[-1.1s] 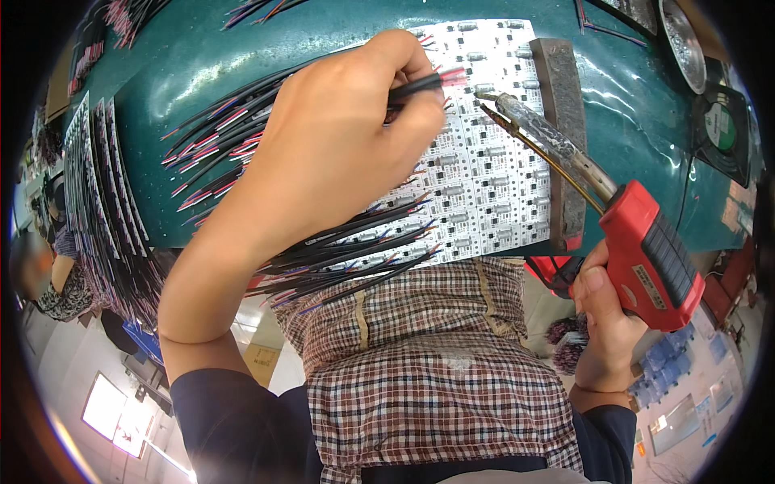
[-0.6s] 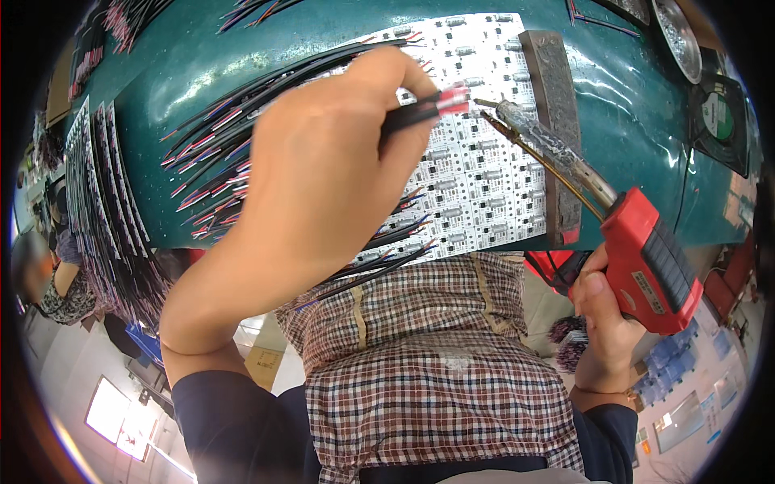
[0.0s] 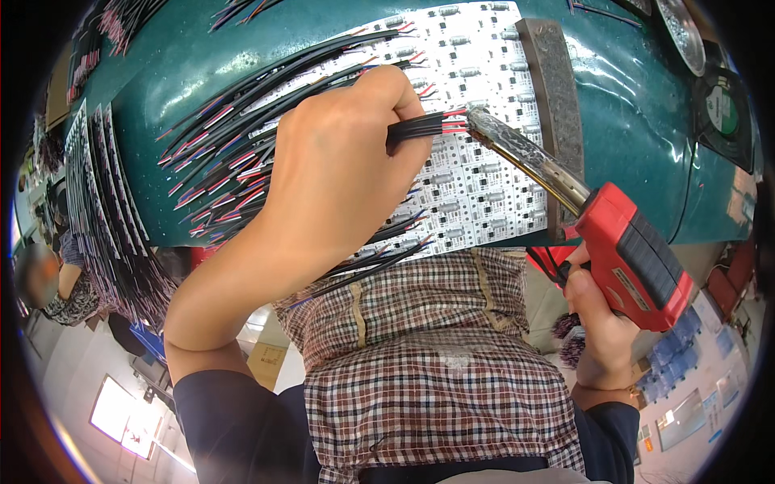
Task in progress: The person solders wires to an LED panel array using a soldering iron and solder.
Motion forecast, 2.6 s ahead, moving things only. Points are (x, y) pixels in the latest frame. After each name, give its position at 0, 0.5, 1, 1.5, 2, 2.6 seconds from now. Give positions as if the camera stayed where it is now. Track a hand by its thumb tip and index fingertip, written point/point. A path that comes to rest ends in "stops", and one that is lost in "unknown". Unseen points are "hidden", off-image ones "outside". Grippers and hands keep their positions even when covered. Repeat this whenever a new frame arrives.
red soldering gun: (609, 226) (601, 222) (610, 227) (610, 227) (599, 231) (627, 244)
left hand: (411, 133)/(400, 121) (405, 135)/(397, 121) (416, 129)/(399, 123) (423, 125)/(399, 118) (425, 128)/(400, 111) (430, 128)/(406, 111)
right hand: (561, 281)/(575, 245) (558, 277)/(572, 244) (562, 282)/(574, 251) (561, 284)/(574, 251) (565, 279)/(580, 239) (578, 282)/(583, 256)

